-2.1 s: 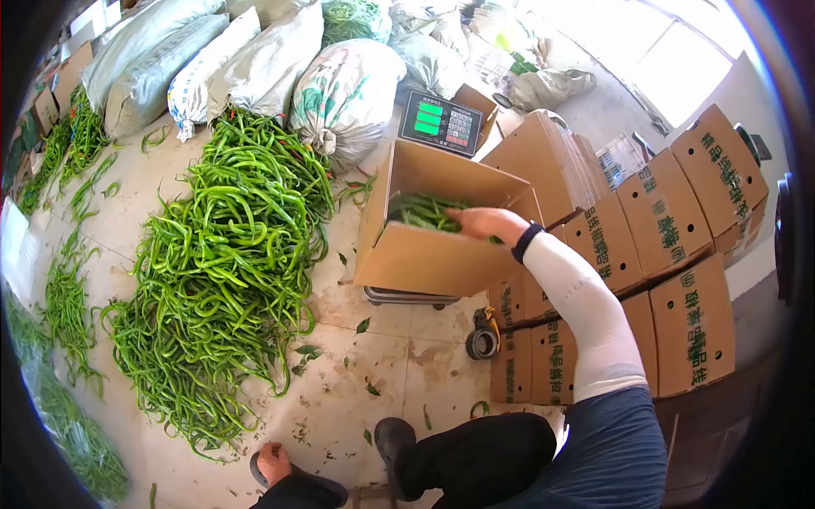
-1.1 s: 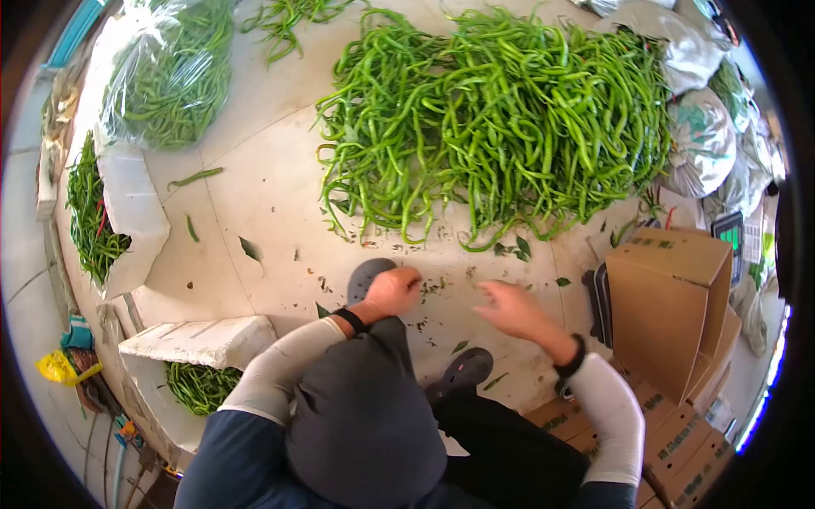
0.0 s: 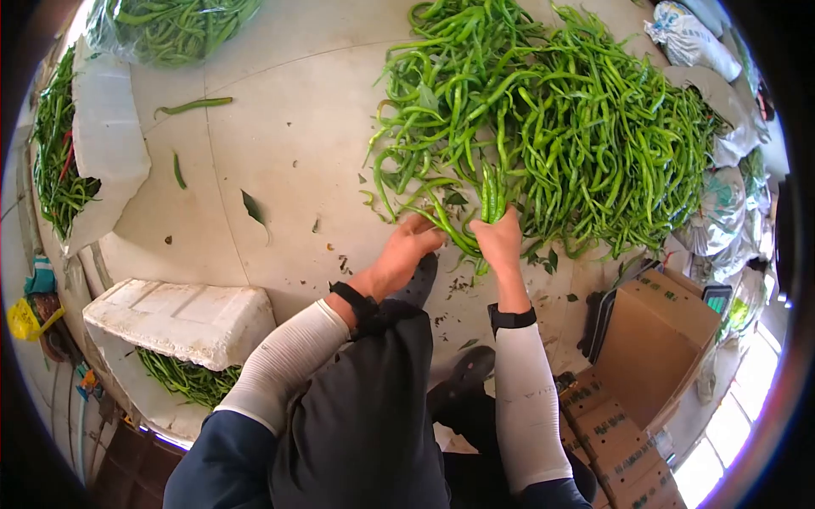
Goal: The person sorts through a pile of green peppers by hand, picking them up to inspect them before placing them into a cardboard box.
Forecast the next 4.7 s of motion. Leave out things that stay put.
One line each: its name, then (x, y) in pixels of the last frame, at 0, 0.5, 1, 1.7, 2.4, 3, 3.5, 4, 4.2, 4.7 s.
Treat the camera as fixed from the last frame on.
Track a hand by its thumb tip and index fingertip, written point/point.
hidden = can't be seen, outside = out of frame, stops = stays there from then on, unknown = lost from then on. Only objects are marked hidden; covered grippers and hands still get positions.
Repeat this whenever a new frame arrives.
bunch of green peppers: (481, 216) (497, 272) (554, 318) (564, 313) (534, 277) (565, 282) (539, 238) (519, 254) (522, 251) (531, 253)
left hand: (437, 230)/(437, 218) (446, 231)/(458, 248) (507, 250)/(516, 240) (549, 305)/(551, 292) (535, 264)/(537, 262) (519, 232)/(513, 230) (569, 264)/(556, 237) (530, 234)/(528, 228) (529, 225)/(532, 215) (548, 261)/(550, 225)
right hand: (479, 220)/(501, 206) (498, 267)/(498, 250) (559, 316)/(552, 306) (566, 325)/(557, 315) (534, 288)/(528, 274) (562, 288)/(560, 271) (530, 272)/(549, 256) (571, 301)/(578, 287) (539, 316)/(551, 297) (510, 316)/(516, 320)

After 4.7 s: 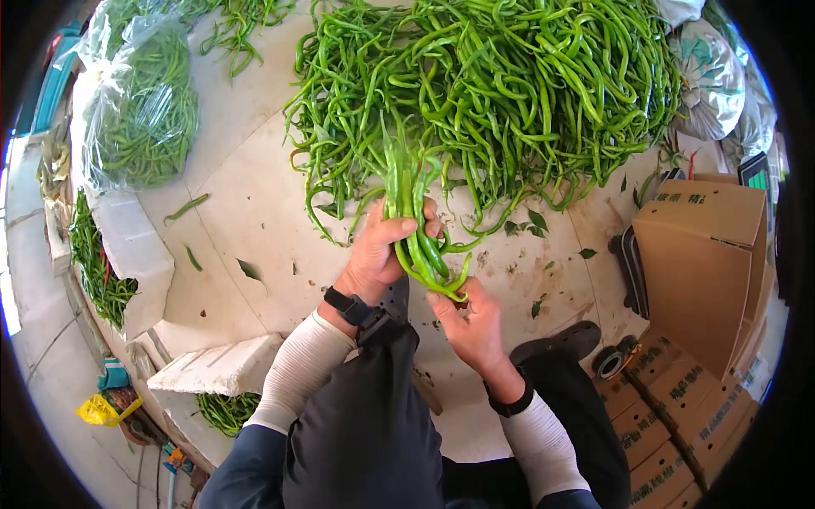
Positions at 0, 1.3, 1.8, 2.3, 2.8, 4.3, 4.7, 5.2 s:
bunch of green peppers: (415, 223) (400, 211) (401, 193) (456, 192) (741, 339) hidden hidden hidden
left hand: (410, 223)/(425, 186) (383, 201)/(409, 177) (368, 196)/(404, 168) (457, 244)/(464, 190) (472, 298)/(479, 281) (414, 317)/(408, 299) (416, 285)/(409, 286) (416, 282)/(408, 284)
right hand: (435, 295)/(450, 298) (356, 296)/(367, 246) (366, 246)/(375, 209) (446, 230)/(474, 192) (722, 390)/(745, 349) (738, 249)/(740, 226) (709, 353)/(715, 337) (566, 340)/(566, 352)

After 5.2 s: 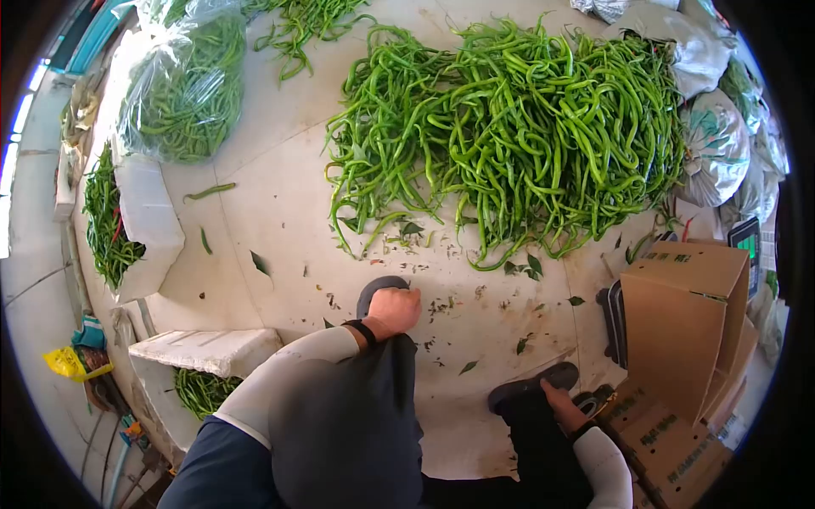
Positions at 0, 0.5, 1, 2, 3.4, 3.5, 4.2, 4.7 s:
right hand: (545, 377)/(544, 390) (540, 377)/(541, 387) (541, 378)/(543, 390) (541, 375)/(544, 393) (536, 378)/(541, 389) (538, 376)/(542, 388) (564, 367)/(553, 383) (553, 369)/(560, 360)

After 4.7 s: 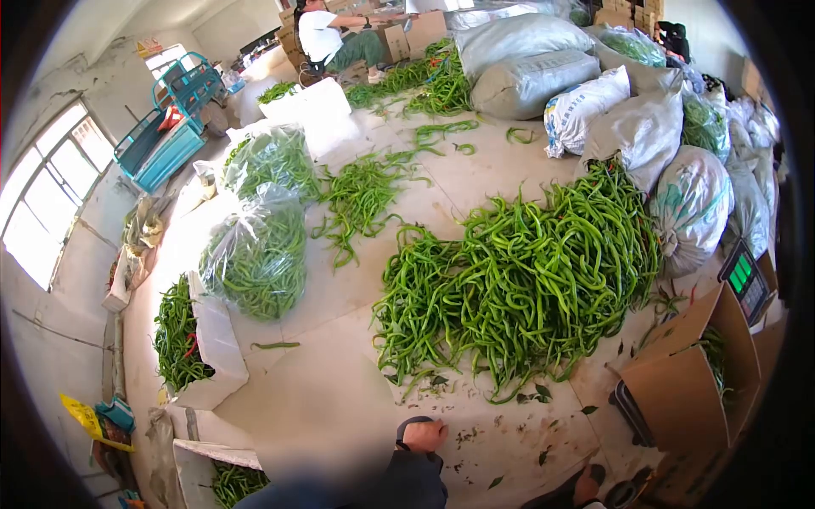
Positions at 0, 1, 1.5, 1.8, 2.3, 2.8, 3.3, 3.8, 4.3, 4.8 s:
left hand: (447, 427)/(438, 430) (446, 429)/(438, 430) (446, 428)/(439, 430) (446, 427)/(438, 430) (445, 425)/(437, 429) (441, 425)/(435, 427) (373, 321)/(366, 311) (399, 320)/(387, 306) (412, 344)/(412, 330) (411, 329)/(411, 324)
right hand: (583, 472)/(591, 464) (593, 467)/(579, 487) (587, 469)/(585, 484) (590, 468)/(585, 485) (588, 465)/(584, 484) (590, 463)/(587, 482) (517, 456)/(527, 441) (422, 328)/(445, 311) (422, 348)/(437, 330) (415, 342)/(428, 329)

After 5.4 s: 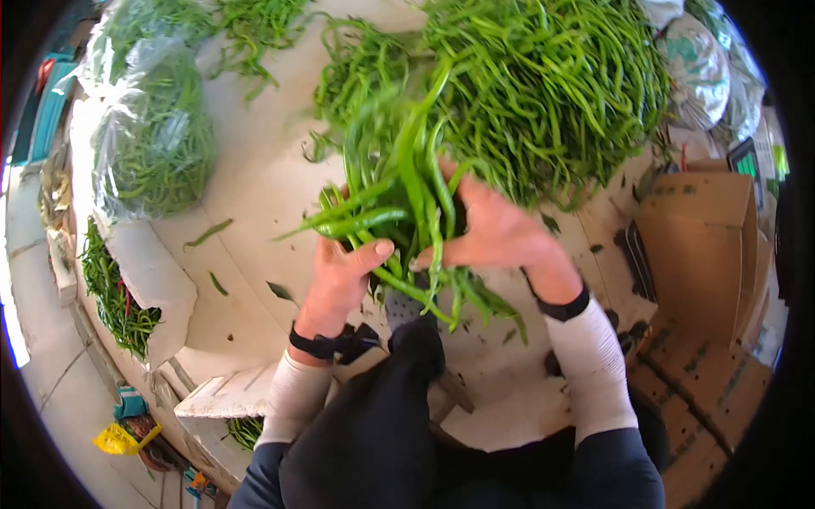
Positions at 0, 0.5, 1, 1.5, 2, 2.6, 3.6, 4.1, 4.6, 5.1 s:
bunch of long green peppers: (401, 197) (586, 248) (532, 213) (524, 214) (493, 207) (503, 220) (509, 240) (515, 241) (521, 231) (547, 241)
small bunch of thin green peppers: hidden hidden (569, 275) (588, 258) stops
long dark green pepper: hidden hidden hidden hidden (547, 213) (532, 272) (540, 268) (558, 274) (547, 270) (560, 277)
left hand: (391, 245)/(376, 185) (558, 271)/(569, 206) (522, 193)/(510, 167) (514, 195)/(516, 178) (459, 170)/(475, 178) (479, 213)/(491, 206) (482, 200)/(500, 218) (460, 184)/(473, 197) (504, 228)/(505, 219) (473, 233)/(484, 219)
right hand: (422, 261)/(419, 150) (607, 262)/(606, 235) (580, 274)/(582, 263) (583, 263)/(589, 253) (543, 232)/(548, 223) (504, 234)/(498, 236) (518, 219)/(509, 222) (544, 217)/(534, 221) (508, 251)/(508, 224) (540, 252)/(537, 230)

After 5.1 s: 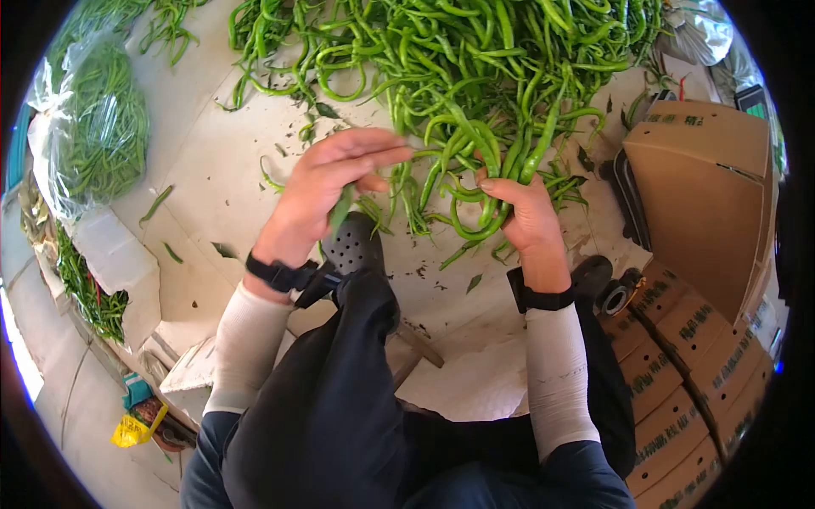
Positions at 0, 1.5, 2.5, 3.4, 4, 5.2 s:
bunch of long green peppers: (497, 168) (458, 167) (352, 161) (317, 223) (317, 237) (389, 274)
long dark green pepper: (490, 223) (468, 244) (432, 313) (414, 333) stops
curved light green pepper: (459, 227) (459, 227) (459, 227) (471, 247) (454, 180) (410, 144)
left hand: (377, 161)/(397, 142) (468, 166)/(471, 152) (356, 161)/(363, 142) (332, 211)/(339, 219) (345, 230)/(345, 231) (393, 278)/(404, 271)
right hand: (486, 182)/(483, 154) (455, 163)/(449, 175) (439, 324)/(448, 323) (489, 263)/(491, 256) (453, 205)/(451, 205) (396, 160)/(419, 170)

